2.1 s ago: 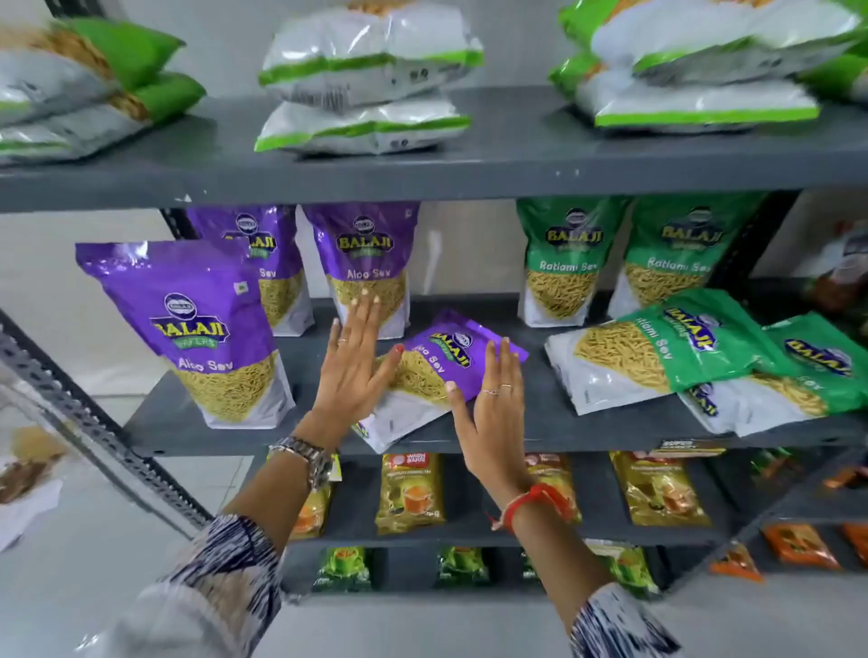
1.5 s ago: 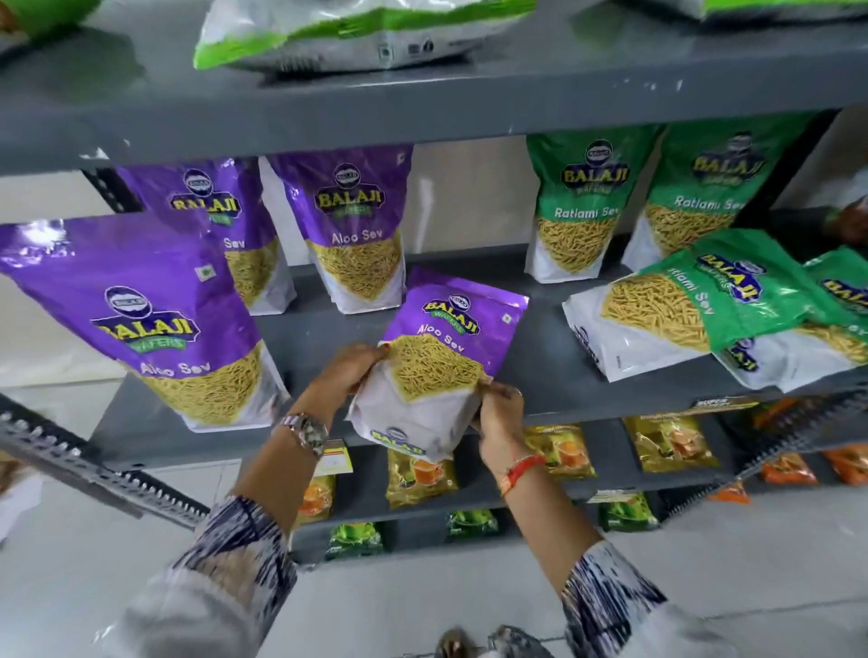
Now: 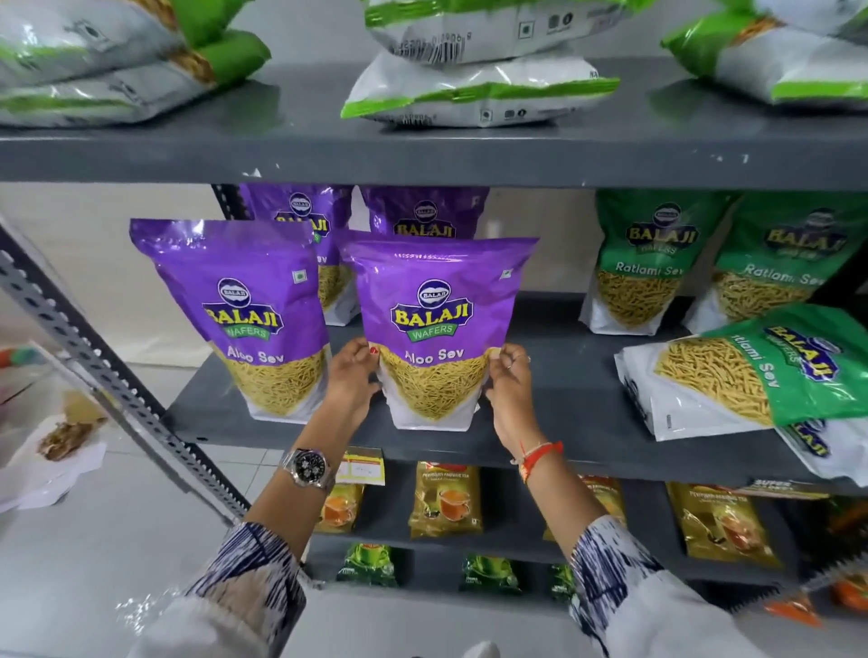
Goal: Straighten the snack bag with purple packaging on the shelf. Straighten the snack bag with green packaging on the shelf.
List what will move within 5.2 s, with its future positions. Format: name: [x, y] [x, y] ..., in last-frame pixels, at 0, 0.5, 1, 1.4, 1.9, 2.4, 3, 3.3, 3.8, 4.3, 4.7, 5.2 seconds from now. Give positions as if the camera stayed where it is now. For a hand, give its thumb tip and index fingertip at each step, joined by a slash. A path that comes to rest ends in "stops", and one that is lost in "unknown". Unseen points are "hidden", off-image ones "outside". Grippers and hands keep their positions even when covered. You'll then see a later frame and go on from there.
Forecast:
green Ratlami Sev bag: [753, 370] [753, 370] [743, 377] [743, 377] [764, 382] [801, 418] [700, 336] [690, 332] [701, 325] stops
green Ratlami Sev bag: [834, 448] [834, 448] [834, 448] [834, 448] [834, 448] [834, 448] [834, 448] [834, 448] [834, 448] [841, 419] [846, 426] outside
left hand: [376, 355]/[383, 344] [406, 397]/[396, 400] [641, 341]/[633, 339] [710, 335]/[702, 345] [681, 373]/[693, 374] [683, 415]/[704, 423] [625, 350]/[642, 347] [615, 349]/[630, 347] [702, 406]/[706, 397] [832, 360]/[821, 365] [839, 380]/[823, 382] [820, 444]/[850, 454]
right hand: [493, 350]/[489, 349] [545, 381]/[553, 376] [753, 420]/[756, 426] [765, 420]/[756, 408] [844, 423]/[835, 409] outside [770, 356]/[747, 342] [754, 352]/[730, 341] outside outside outside outside

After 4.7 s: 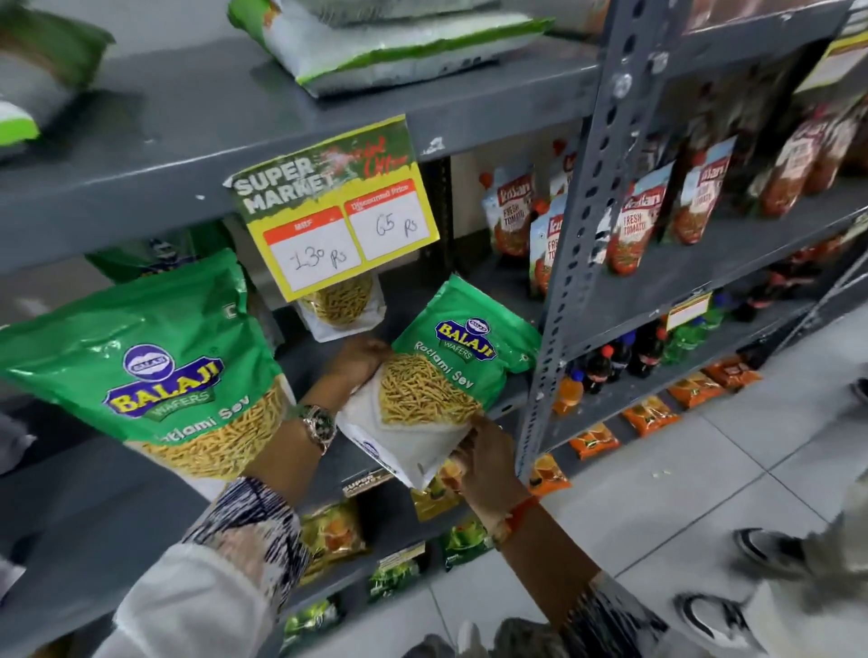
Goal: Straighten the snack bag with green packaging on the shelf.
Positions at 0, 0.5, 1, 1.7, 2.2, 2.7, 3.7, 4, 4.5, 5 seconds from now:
green Ratlami Sev bag: [170, 387] [170, 387] [170, 387] [170, 387] [170, 387] [170, 387] [170, 387] [185, 392] [147, 405] [153, 410]
green Ratlami Sev bag: [437, 380] [421, 411] [413, 441] [378, 332] [376, 335] [376, 337] [378, 328] stops
left hand: [396, 353]/[394, 356] [339, 451]/[347, 458] [325, 498]/[333, 503] [316, 380]/[318, 380] [337, 364]/[341, 357] [338, 368]/[342, 356] [196, 501]/[204, 495] [156, 447]/[135, 440] [147, 446]/[130, 442] [152, 462]/[132, 449]
right hand: [467, 417]/[456, 417] [495, 437]/[475, 440] [504, 464]/[489, 464] [441, 333]/[430, 334] [432, 335]/[414, 338] [433, 333]/[415, 331] [387, 435]/[384, 432] [273, 417]/[300, 386] [232, 417]/[230, 410] [241, 419]/[239, 406]

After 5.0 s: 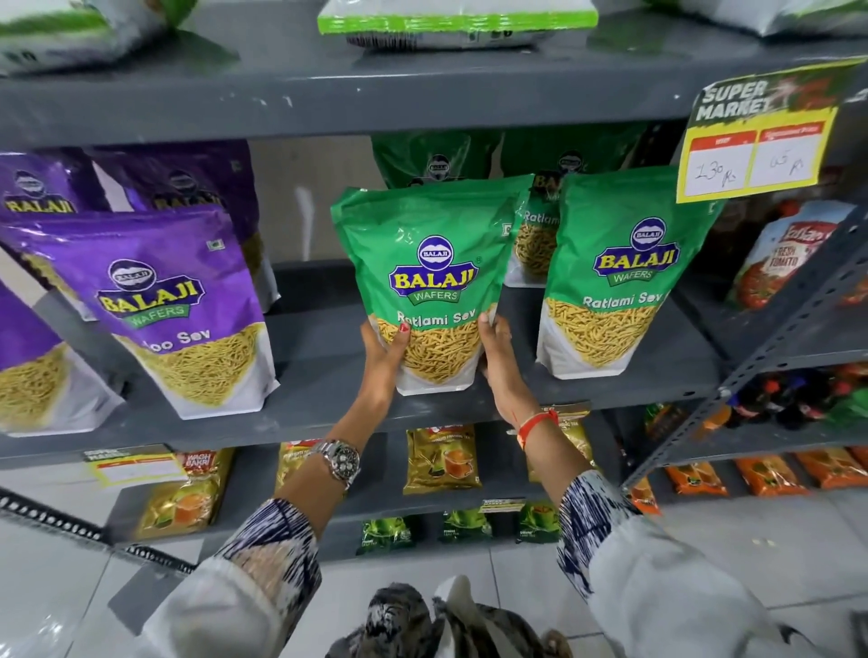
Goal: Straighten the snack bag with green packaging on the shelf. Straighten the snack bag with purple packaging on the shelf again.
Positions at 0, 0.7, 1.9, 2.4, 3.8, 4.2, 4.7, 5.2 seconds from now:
green Ratlami Sev bag: [627, 274] [627, 274] [583, 274] [580, 272] [573, 299] stops
left hand: [408, 328]/[390, 315] [452, 370]/[442, 359] [545, 317]/[504, 308] [544, 316]/[503, 311] [399, 333]/[385, 318] [350, 364]/[341, 347] [152, 388]/[127, 375] [162, 375]/[140, 356]
right hand: [480, 317]/[476, 308] [578, 358]/[574, 353] [624, 303]/[608, 301] [622, 307]/[610, 304] [466, 345]/[495, 328] [431, 395]/[442, 375] [263, 362]/[296, 343] [219, 358]/[256, 340]

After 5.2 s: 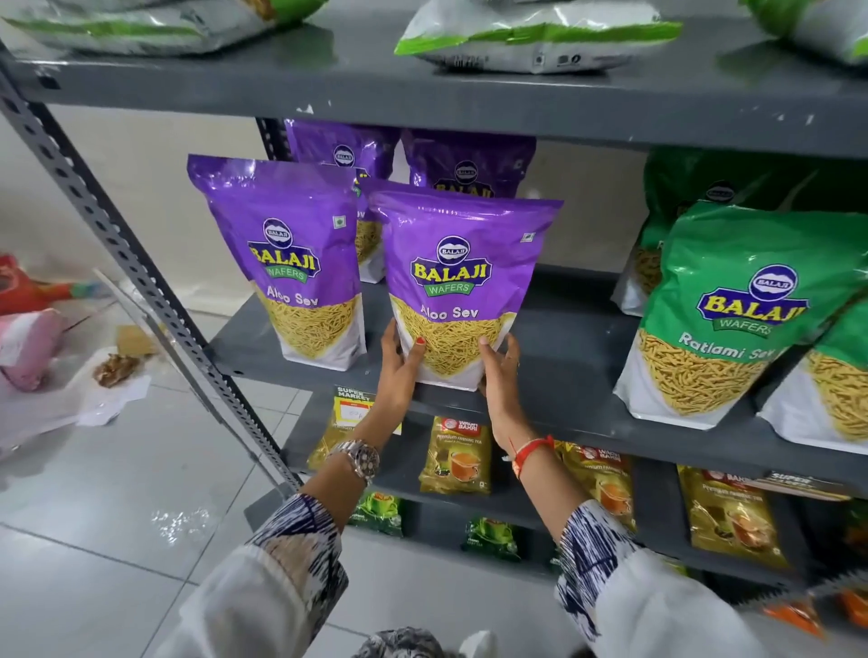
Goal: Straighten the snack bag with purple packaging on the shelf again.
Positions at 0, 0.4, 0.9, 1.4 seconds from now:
left hand: [423, 341]/[398, 319] [416, 339]/[390, 318] [282, 347]/[276, 341] [265, 318]/[288, 307]
right hand: [477, 338]/[495, 328] [468, 339]/[487, 325] [417, 386]/[424, 366] [319, 344]/[354, 314]

